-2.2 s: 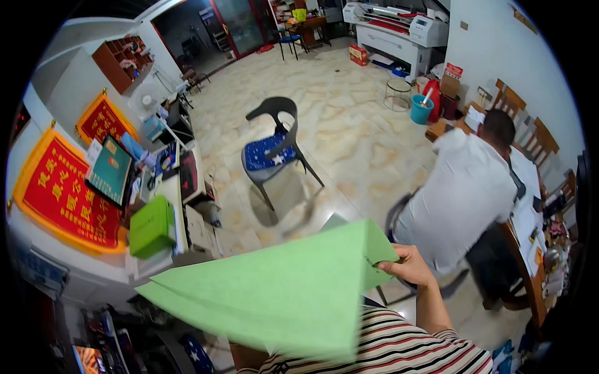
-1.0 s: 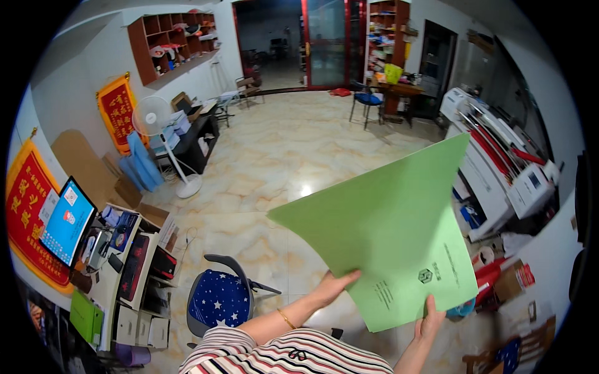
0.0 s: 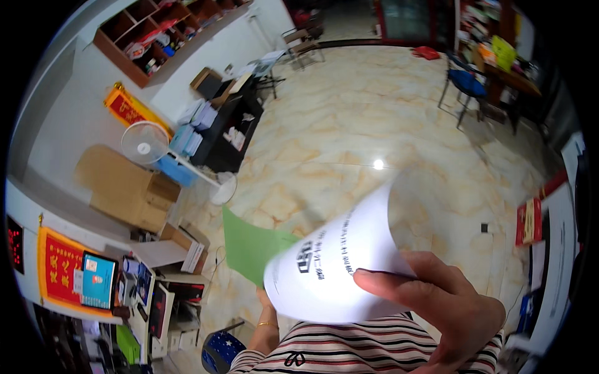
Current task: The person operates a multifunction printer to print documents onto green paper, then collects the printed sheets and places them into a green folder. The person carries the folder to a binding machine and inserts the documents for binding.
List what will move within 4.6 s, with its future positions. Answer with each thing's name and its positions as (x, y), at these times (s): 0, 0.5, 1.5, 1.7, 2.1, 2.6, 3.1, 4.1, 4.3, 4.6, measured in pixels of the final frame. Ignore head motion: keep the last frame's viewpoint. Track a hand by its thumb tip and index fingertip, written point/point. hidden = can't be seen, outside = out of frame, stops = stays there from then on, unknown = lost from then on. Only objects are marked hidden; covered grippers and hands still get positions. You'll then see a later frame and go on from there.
green printed cover sheet: (251, 248) (268, 169) (289, 91) (276, 67) (282, 62) (280, 54) (286, 40) (294, 32) (288, 30) (279, 32)
white printed title sheet: (337, 262) (286, 32) (333, 32) (344, 30) (330, 13) (282, 24) (280, 48) (276, 54) (274, 44) (274, 44)
left hand: (265, 281)/(263, 278) (287, 207)/(284, 210) (295, 107)/(291, 112) (284, 80)/(280, 85) (288, 72)/(285, 76) (295, 60)/(295, 63) (300, 40)/(304, 43) (306, 37)/(306, 39) (300, 34)/(300, 36) (289, 38)/(288, 39)
right hand: (375, 363)/(371, 281) (336, 46)/(321, 33) (346, 21)/(345, 21) (355, 20)/(354, 18) (322, 19)/(321, 19) (279, 30)/(278, 31) (276, 54)/(276, 54) (276, 53)/(275, 55) (278, 42)/(280, 46) (269, 39)/(271, 42)

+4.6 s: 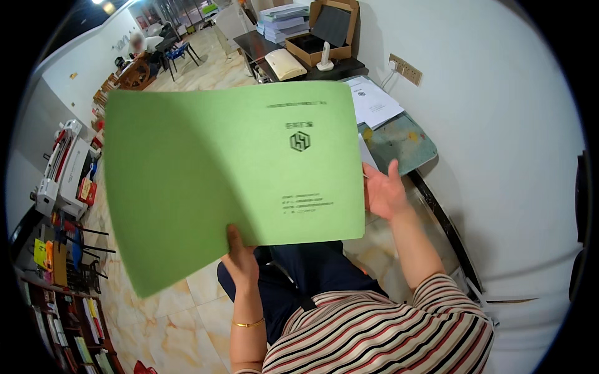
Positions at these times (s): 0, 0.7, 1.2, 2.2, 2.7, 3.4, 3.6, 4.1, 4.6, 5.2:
green printed cover sheet: (229, 168) (371, 113) (363, 107) stops
white printed title sheet: (366, 154) (366, 154) (326, 139) (296, 117) (282, 114) (275, 98) (289, 121) (295, 126) (307, 173) (303, 171)
thick stack of white pages: (366, 156) (329, 184) (330, 183) (328, 152) (324, 156) (337, 127) (337, 148) (327, 174) (316, 208) (315, 208)
left hand: (233, 224)/(232, 214) (293, 193)/(287, 195) (296, 187)/(294, 190) (300, 167)/(281, 152) (302, 178)/(292, 169) (312, 153)/(300, 143) (313, 169)/(302, 158) (307, 186)/(304, 183) (306, 228)/(304, 227) (305, 228)/(304, 226)
right hand: (376, 170)/(346, 165) (410, 159)/(416, 157) (361, 164)/(366, 167) (368, 155)/(375, 141) (332, 158)/(328, 144) (362, 146)/(368, 134) (352, 163)/(357, 152) (351, 175)/(351, 170) (343, 211)/(351, 195) (345, 217)/(339, 198)

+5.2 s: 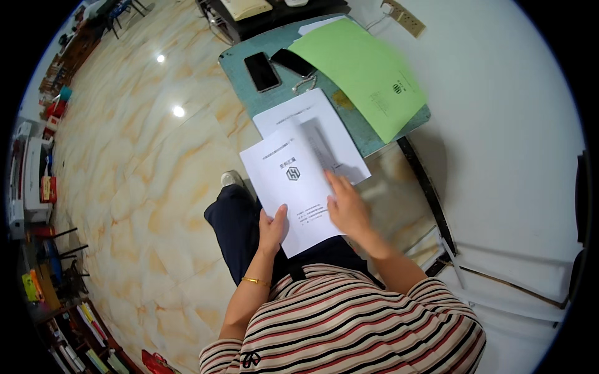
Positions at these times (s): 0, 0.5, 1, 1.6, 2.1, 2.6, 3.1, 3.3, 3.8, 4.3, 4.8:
green printed cover sheet: (365, 75) (365, 75) (351, 49) (225, 164) (274, 197) (238, 198) (258, 178) (231, 164) (145, 149) hidden (25, 146)
white printed title sheet: (295, 187) (298, 186) (301, 188) (293, 223) hidden hidden hidden hidden hidden hidden hidden
thick stack of white pages: (295, 187) (298, 186) (301, 188) (293, 223) hidden hidden hidden hidden hidden (25, 259) (25, 205)
left hand: (284, 206)/(281, 201) (284, 207)/(280, 202) (284, 207)/(278, 201) (272, 198)/(259, 182) (307, 238)/(299, 221) (301, 223)/(298, 220) (278, 226)/(282, 218) (249, 233)/(251, 220) (149, 223)/(160, 212) (21, 234)/(35, 226) (21, 191)/(33, 188)
right hand: (332, 198)/(325, 176) (368, 120)/(385, 105) (390, 100)/(382, 81) (324, 207)/(298, 196) (329, 235)/(318, 218) (330, 203)/(326, 184) (341, 152)/(327, 145) (339, 142)/(324, 139) (219, 127)/(219, 120) unknown

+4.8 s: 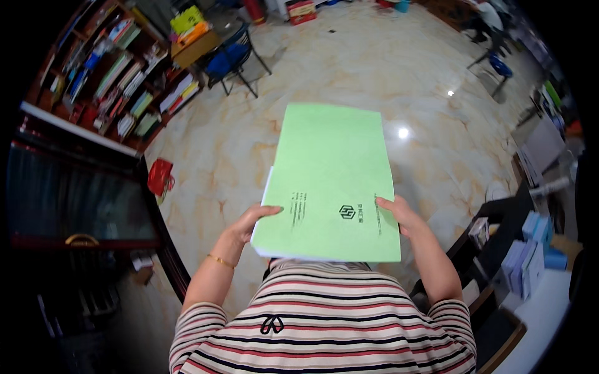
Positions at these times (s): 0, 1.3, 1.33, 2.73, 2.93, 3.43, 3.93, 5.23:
green printed cover sheet: (330, 182) outside outside outside outside outside outside outside
thick stack of white pages: (267, 201) hidden hidden hidden hidden hidden hidden outside
left hand: (280, 211)/(288, 209) (278, 11)/(272, 16) (276, 11)/(270, 16) outside outside outside outside outside
right hand: (376, 200)/(369, 196) outside outside outside outside outside outside outside

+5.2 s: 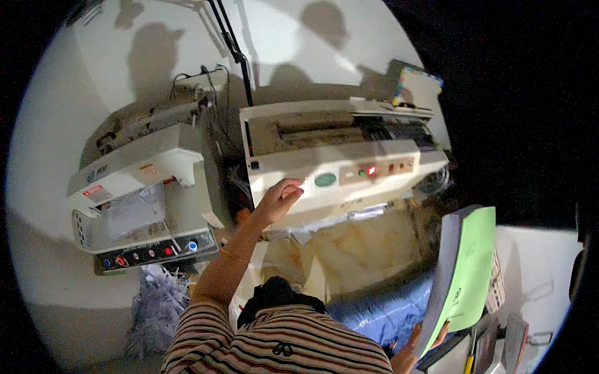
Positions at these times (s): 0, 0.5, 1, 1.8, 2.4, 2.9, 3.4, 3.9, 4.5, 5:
green printed cover sheet: (468, 271) (478, 181) (443, 151) (436, 139) (436, 169) (351, 145) (347, 131) (309, 95) (312, 91) (313, 97)
thick stack of white pages: (444, 271) (461, 188) (421, 165) (415, 153) (397, 186) (290, 183) hidden hidden hidden hidden
left hand: (300, 193)/(302, 183) (271, 108)/(273, 108) (254, 128)/(255, 126) (260, 126)/(258, 129) (290, 88)/(293, 89) (313, 148)/(319, 153) (317, 168)/(310, 151) (286, 148)/(278, 136) (284, 136)/(278, 131) (285, 131)/(275, 126)
right hand: (437, 328)/(447, 320) (438, 222)/(444, 216) (427, 186)/(430, 181) (424, 173)/(424, 168) (443, 209)/(438, 202) (392, 182)/(381, 186) (386, 168)/(380, 166) (356, 136)/(355, 127) (350, 129)/(350, 124) (350, 128)/(351, 120)

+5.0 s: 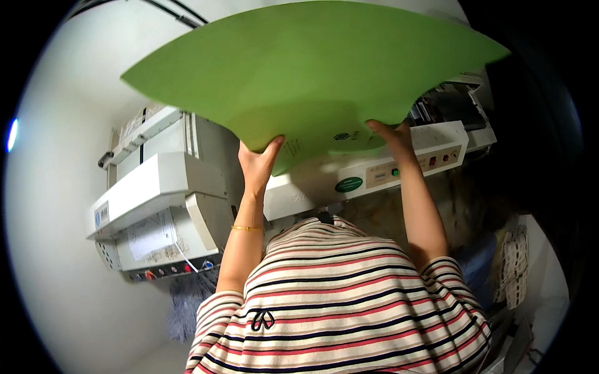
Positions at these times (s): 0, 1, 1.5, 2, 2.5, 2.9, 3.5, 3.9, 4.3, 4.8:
green printed cover sheet: (314, 79) (307, 69) (304, 67) (311, 86) (323, 137) (321, 138) (324, 141) (348, 89) (334, 82) (328, 127)
thick stack of white pages: hidden hidden hidden hidden hidden hidden hidden hidden (322, 5) (335, 108)
left hand: (279, 137)/(266, 129) (261, 134)/(251, 122) (275, 143)/(267, 133) (286, 154)/(274, 147) (290, 167)/(284, 164) (289, 168)/(283, 166) (293, 172)/(291, 169) (308, 142)/(279, 117) (319, 130)/(283, 94) (298, 151)/(293, 136)
right hand: (371, 122)/(373, 107) (372, 117)/(374, 95) (356, 139)/(364, 115) (366, 168)/(365, 154) (379, 180)/(376, 173) (352, 184)/(348, 180) (354, 183)/(359, 178) (411, 101)/(406, 102) (381, 105)/(379, 72) (364, 139)/(363, 112)

